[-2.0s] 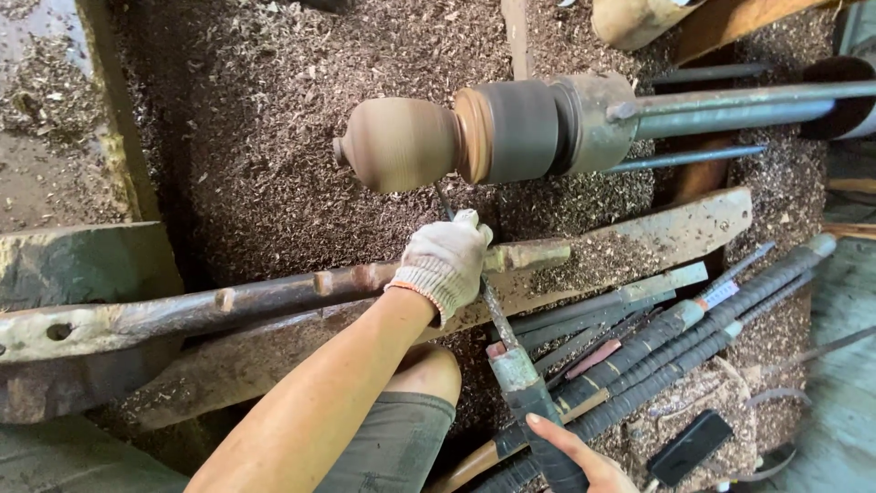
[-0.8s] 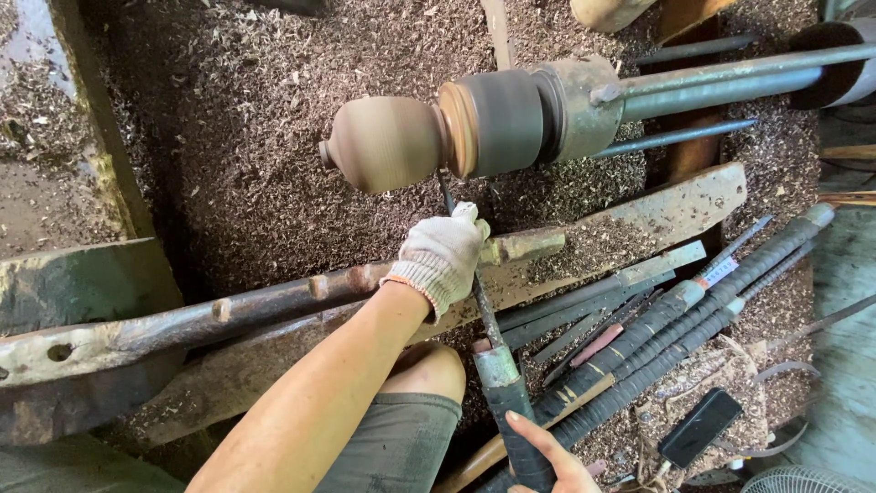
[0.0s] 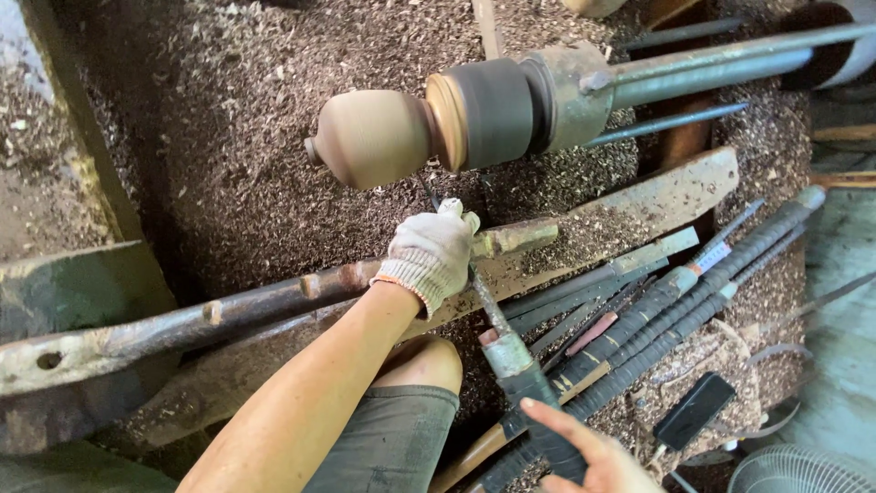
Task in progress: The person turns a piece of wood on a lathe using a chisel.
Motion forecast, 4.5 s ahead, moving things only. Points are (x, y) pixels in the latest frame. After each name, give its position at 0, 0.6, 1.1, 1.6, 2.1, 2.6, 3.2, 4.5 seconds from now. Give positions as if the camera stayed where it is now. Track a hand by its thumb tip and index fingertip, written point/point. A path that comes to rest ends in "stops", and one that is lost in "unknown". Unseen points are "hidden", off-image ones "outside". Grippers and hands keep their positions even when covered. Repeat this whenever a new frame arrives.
left hand: (446, 261)/(466, 234) (450, 263)/(452, 243) (458, 269)/(459, 242) (456, 269)/(460, 238) (462, 251)/(455, 236) (450, 265)/(455, 233) stops
right hand: (546, 481)/(525, 403) (578, 472)/(553, 400) (549, 477)/(538, 411) (531, 485)/(528, 420) (521, 488)/(518, 416) outside/(515, 416) stops

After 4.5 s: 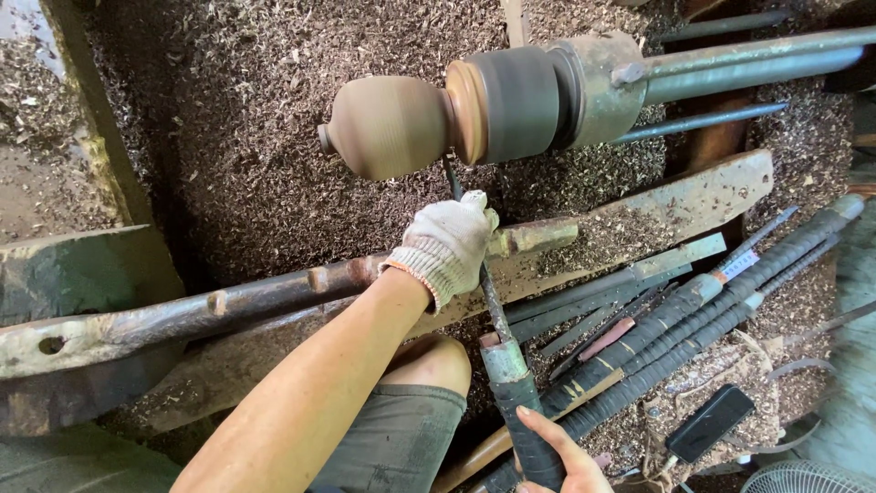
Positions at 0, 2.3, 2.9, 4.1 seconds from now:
left hand: (469, 260)/(475, 221) (468, 271)/(494, 250) (445, 282)/(456, 244) (453, 285)/(465, 248)

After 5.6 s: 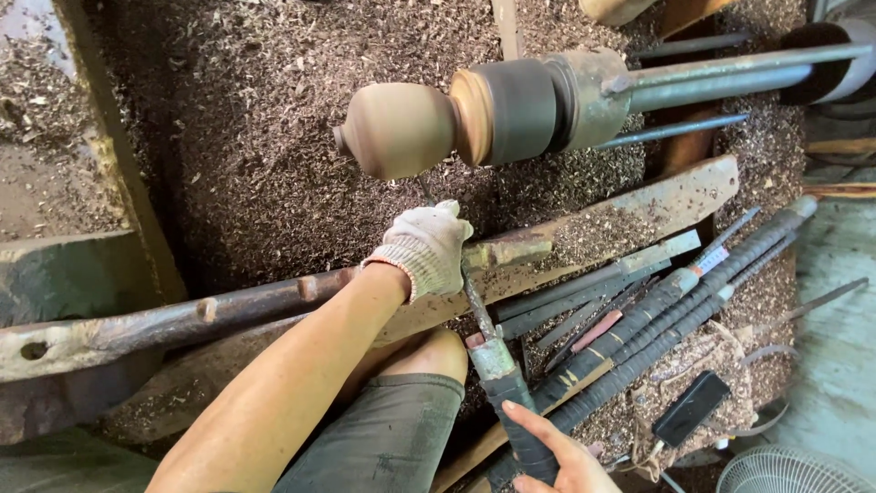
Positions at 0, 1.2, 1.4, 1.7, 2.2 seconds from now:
long turning chisel with black wrapped handle: (491, 349) (515, 330) (518, 331) (512, 334) (506, 342)
left hand: (446, 280)/(456, 248) (451, 259)/(462, 231) (454, 260)/(463, 235) (458, 260)/(464, 234) (460, 259)/(468, 229)
right hand: (519, 480)/(505, 408) (574, 456)/(539, 383) (572, 457)/(541, 386) (556, 459)/(531, 392) (535, 468)/(522, 400)

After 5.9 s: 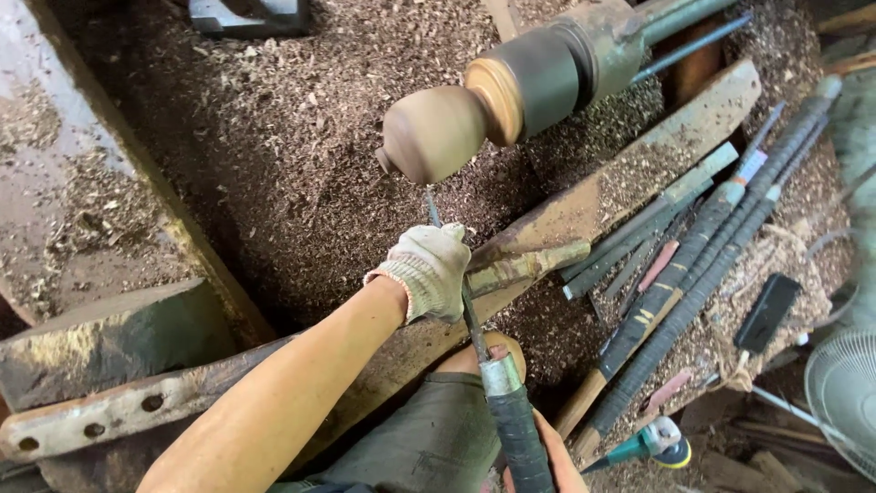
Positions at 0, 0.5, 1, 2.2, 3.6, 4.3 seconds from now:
long turning chisel with black wrapped handle: (491, 364) (483, 368) (495, 367) (423, 407) (417, 379) (420, 393)
left hand: (443, 303)/(433, 275) (447, 294)/(443, 272) (451, 311)/(440, 276) (401, 289)/(412, 263) (399, 288)/(412, 258) (405, 294)/(421, 268)

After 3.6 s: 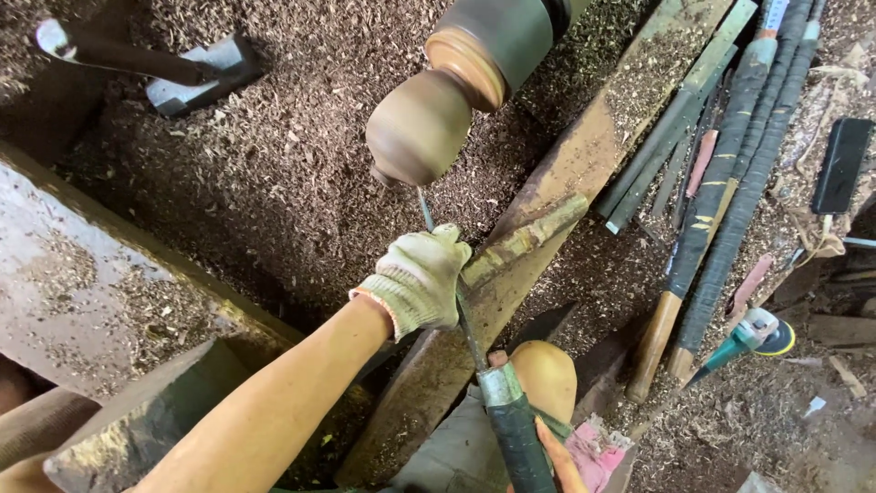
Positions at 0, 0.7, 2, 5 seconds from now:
long turning chisel with black wrapped handle: (491, 373) (499, 384) (529, 377) (531, 368)
left hand: (441, 300)/(445, 267) (449, 304)/(456, 274) (462, 300)/(488, 247) (494, 284)/(498, 257)
right hand: (546, 451)/(537, 423) (551, 445)/(533, 438) (584, 437)/(564, 422) outside/(584, 432)

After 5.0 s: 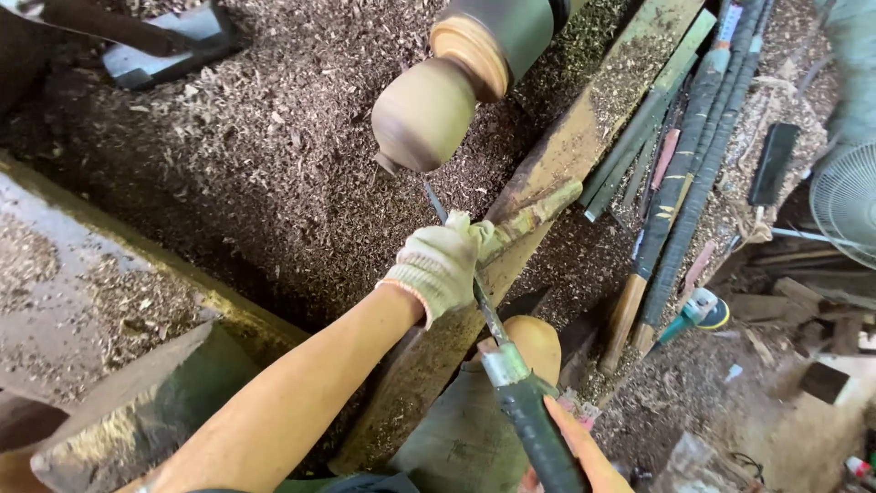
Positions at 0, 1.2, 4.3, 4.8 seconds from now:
long turning chisel with black wrapped handle: (501, 352) (518, 351) (501, 332) (499, 333)
left hand: (465, 270)/(468, 243) (469, 293)/(457, 259) (449, 282)/(441, 257) (452, 277)/(453, 247)
right hand: (548, 467)/(549, 409) (570, 394)/(551, 400) unknown

